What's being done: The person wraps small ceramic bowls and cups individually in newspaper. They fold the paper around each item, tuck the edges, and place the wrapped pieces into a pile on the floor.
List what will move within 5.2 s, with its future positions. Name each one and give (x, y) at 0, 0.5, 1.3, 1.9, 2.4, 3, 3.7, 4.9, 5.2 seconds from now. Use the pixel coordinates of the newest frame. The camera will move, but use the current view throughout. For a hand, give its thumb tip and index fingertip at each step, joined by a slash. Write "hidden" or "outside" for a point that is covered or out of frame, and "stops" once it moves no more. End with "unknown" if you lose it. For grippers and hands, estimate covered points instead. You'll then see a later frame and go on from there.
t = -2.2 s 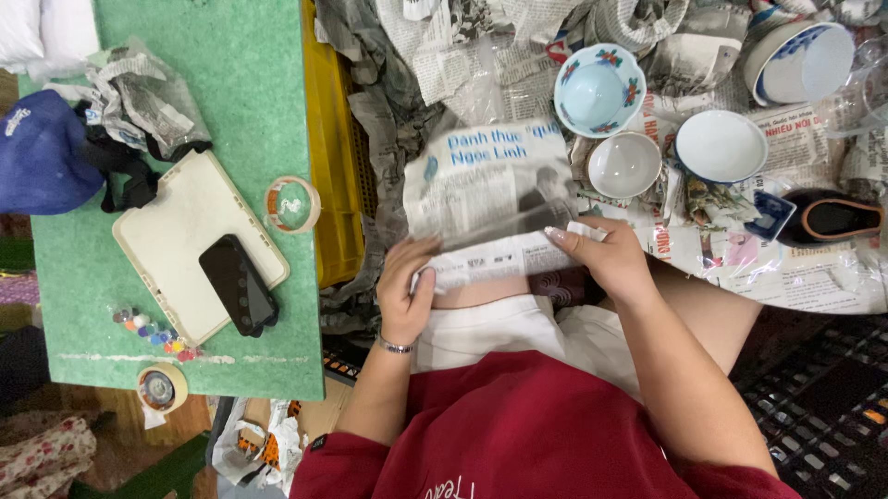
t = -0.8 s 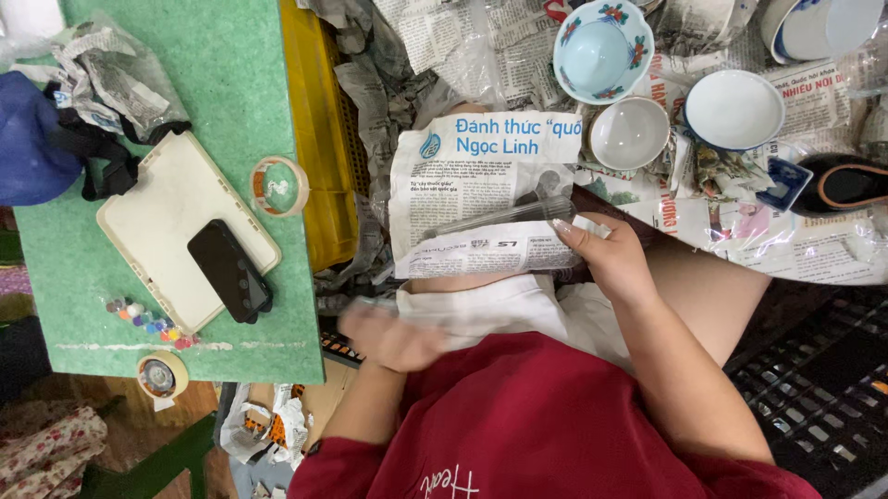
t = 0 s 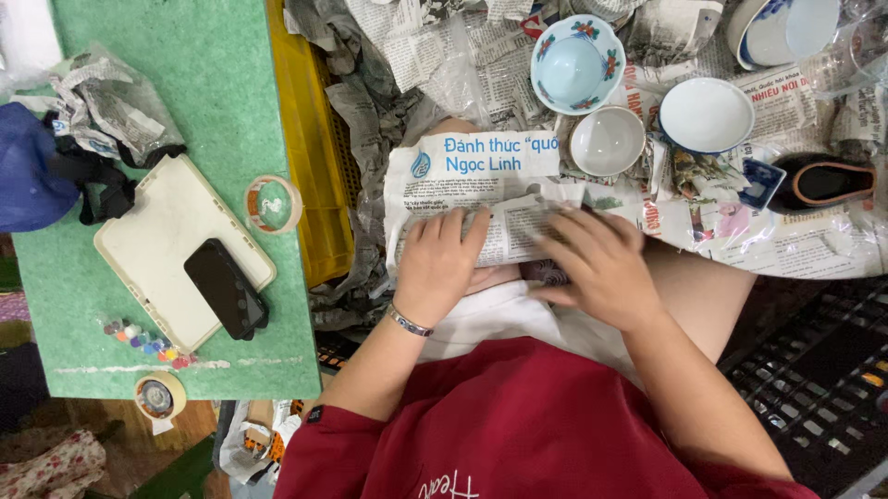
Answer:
newspaper-wrapped tall glass: (493, 215) (489, 234) (482, 217) (506, 228) (598, 250) (625, 291) (615, 256) (621, 289) (622, 283)
left hand: (490, 267)/(481, 210) (501, 274)/(470, 208) (466, 256)/(467, 185) (477, 212)/(497, 185) (572, 306)/(562, 228) (600, 351)/(611, 269) (590, 280)/(596, 215) (611, 344)/(612, 261) (604, 332)/(601, 256)
right hand: (534, 291)/(542, 236) (532, 278)/(510, 213) (525, 260)/(507, 203) (544, 224)/(538, 200) (678, 306)/(690, 246) (675, 326)/(694, 296) (648, 245)/(664, 265) (662, 297)/(676, 309) (724, 351)/(769, 269)

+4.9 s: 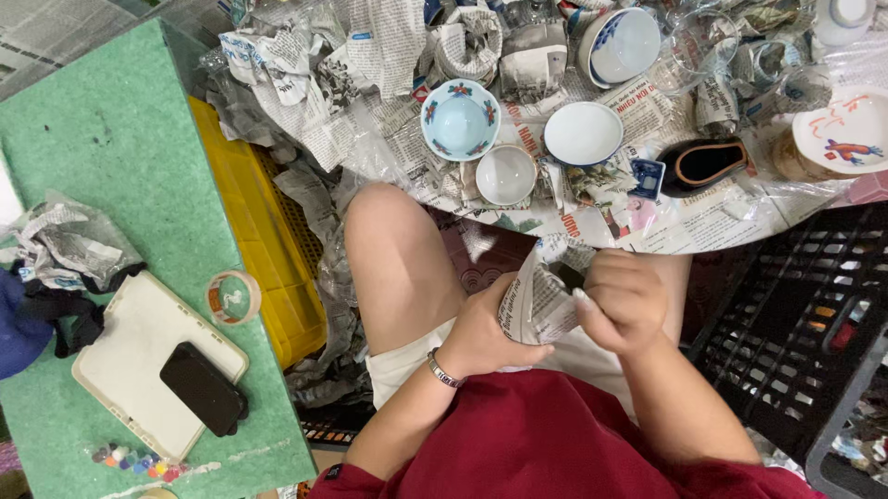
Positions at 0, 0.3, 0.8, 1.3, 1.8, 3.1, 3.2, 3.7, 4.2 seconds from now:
newspaper-wrapped tall glass: (541, 298) (545, 292) (543, 297) (536, 277) (564, 225) (432, 307) (433, 307) (412, 304) (435, 302)
left hand: (548, 350)/(530, 275) (541, 341)/(522, 273) (535, 351)/(527, 280) (516, 309)/(520, 244) (549, 301)/(496, 195) (471, 326)/(431, 277) (473, 323)/(432, 275) (475, 320)/(449, 285) (464, 305)/(449, 270)
right hand: (572, 296)/(588, 304) (612, 332)/(623, 254) (565, 311)/(550, 269) (572, 269)/(575, 234) (577, 298)/(619, 298) (453, 372)/(422, 283) (436, 365)/(416, 273) (427, 319)/(385, 279) (419, 351)/(379, 235)

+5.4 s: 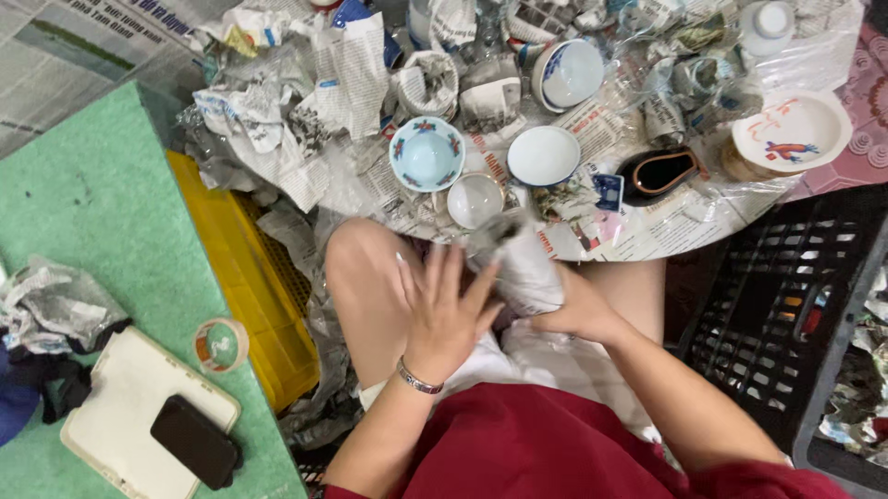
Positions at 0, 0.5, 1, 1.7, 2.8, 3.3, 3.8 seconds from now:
newspaper-wrapped tall glass: (520, 263) (734, 143) outside outside outside outside (574, 101)
left hand: (500, 310)/(488, 258) (520, 306)/(524, 276) (501, 284)/(510, 270) (490, 284)/(495, 272) (497, 291)/(501, 275) (493, 296)/(501, 275) (527, 274)/(460, 177)
right hand: (527, 325)/(519, 269) (658, 206)/(717, 163) outside outside outside outside (572, 218)/(556, 147)

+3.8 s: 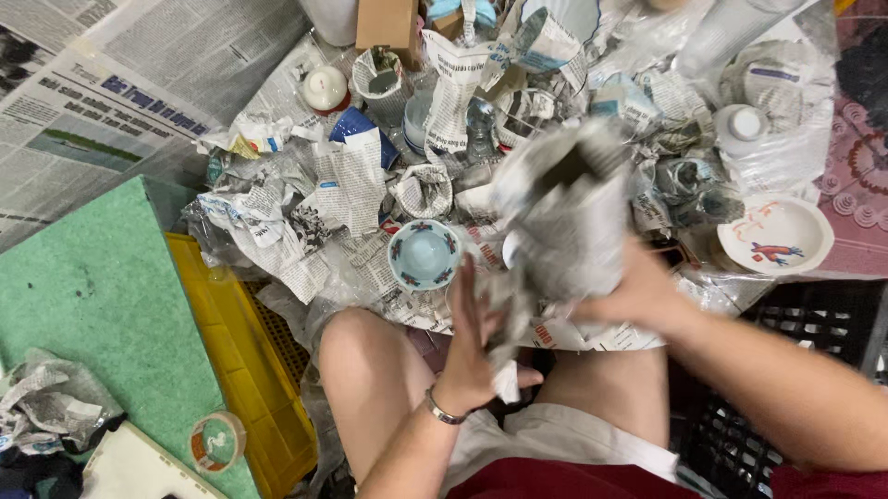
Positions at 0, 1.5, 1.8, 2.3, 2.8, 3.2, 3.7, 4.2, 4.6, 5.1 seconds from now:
newspaper-wrapped tall glass: (569, 215) outside outside (611, 47) hidden hidden hidden hidden hidden hidden
newspaper sheet with blue and red headlines: (581, 214) (581, 214) (581, 214) (581, 214) (581, 214) (594, 194) (611, 168) (629, 142) (638, 145) (543, 355)
small crumpled newspaper scrap: (506, 333) hidden hidden (462, 348) (535, 312) (598, 207) (541, 193) hidden hidden hidden
left hand: (532, 372)/(463, 272) (458, 379)/(459, 370) (461, 374)/(461, 363) (459, 347)/(462, 331) (488, 365)/(490, 337) (474, 351)/(481, 340) (481, 353)/(489, 345) (487, 359)/(495, 352) (487, 363)/(495, 354) (515, 393)/(495, 350)
right hand: (573, 317)/(553, 244) (592, 39)/(654, 6) (599, 28)/(660, 7) (606, 200)/(639, 169) (561, 324)/(571, 301) (588, 244)/(644, 196) (580, 228)/(593, 199) (657, 93)/(670, 102) (668, 152)/(739, 82) (563, 348)/(574, 310)

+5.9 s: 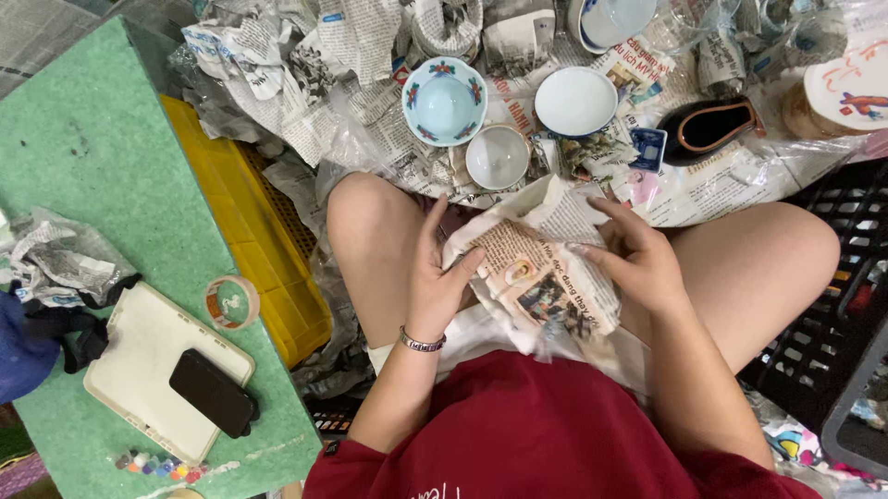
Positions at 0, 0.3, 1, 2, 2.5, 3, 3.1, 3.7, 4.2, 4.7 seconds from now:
newspaper sheet with blue and red headlines: (538, 266) (522, 285) (510, 294) (441, 278) (383, 256) (369, 245) (373, 244) (415, 195) (441, 204) (551, 152)
left hand: (483, 252)/(449, 200) (484, 248)/(463, 205) (507, 269)/(492, 217) (361, 267)/(333, 226) (425, 286)/(384, 241) (424, 302)/(416, 265) (427, 299)/(426, 263) (436, 308)/(410, 269) (391, 276)/(394, 239) (238, 123)/(256, 111)
right hand: (582, 254)/(592, 200) (563, 258)/(593, 237) (531, 314)/(504, 282) (532, 221)/(528, 231) (469, 307)/(469, 326) (457, 322)/(450, 325) (461, 319)/(454, 299) (496, 256)/(488, 251) (532, 242)/(520, 227) (654, 212)/(651, 192)

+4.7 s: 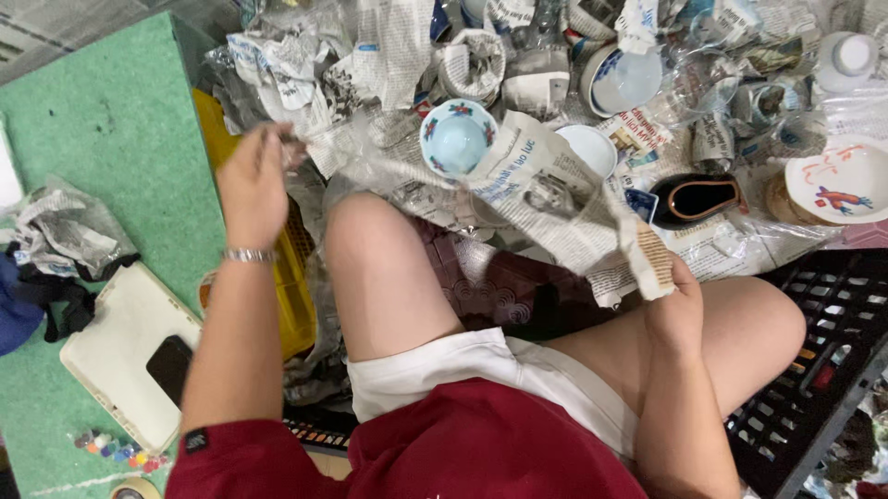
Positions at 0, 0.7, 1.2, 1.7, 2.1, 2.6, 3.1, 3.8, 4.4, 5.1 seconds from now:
small white dish with blue rim: (590, 148) (590, 148) (590, 148) (590, 148) (590, 148) (592, 142) (387, 282) (397, 283) (393, 278) (390, 283)
newspaper sheet with blue and red headlines: (555, 197) (594, 213) (536, 252) (364, 287) (373, 282) (371, 281) (348, 280) (376, 289) (349, 267) (380, 294)
torn newspaper strip with clear tape: (333, 155) outside outside hidden hidden hidden hidden hidden hidden hidden
left hand: (273, 131)/(290, 122) outside (468, 90)/(467, 81) (407, 306)/(398, 277) (417, 301)/(414, 268) (435, 325)/(413, 269) (430, 346)/(430, 334) (409, 324)/(388, 278) (347, 292)/(341, 263) (380, 314)/(386, 300)
right hand: (646, 266)/(644, 247) (646, 258)/(642, 239) (641, 274)/(624, 255) (455, 335)/(448, 328) (521, 225)/(528, 213) (572, 176)/(572, 154) (409, 311)/(368, 300) (470, 294)/(467, 297) (420, 321)/(390, 308) (423, 321)/(399, 309)

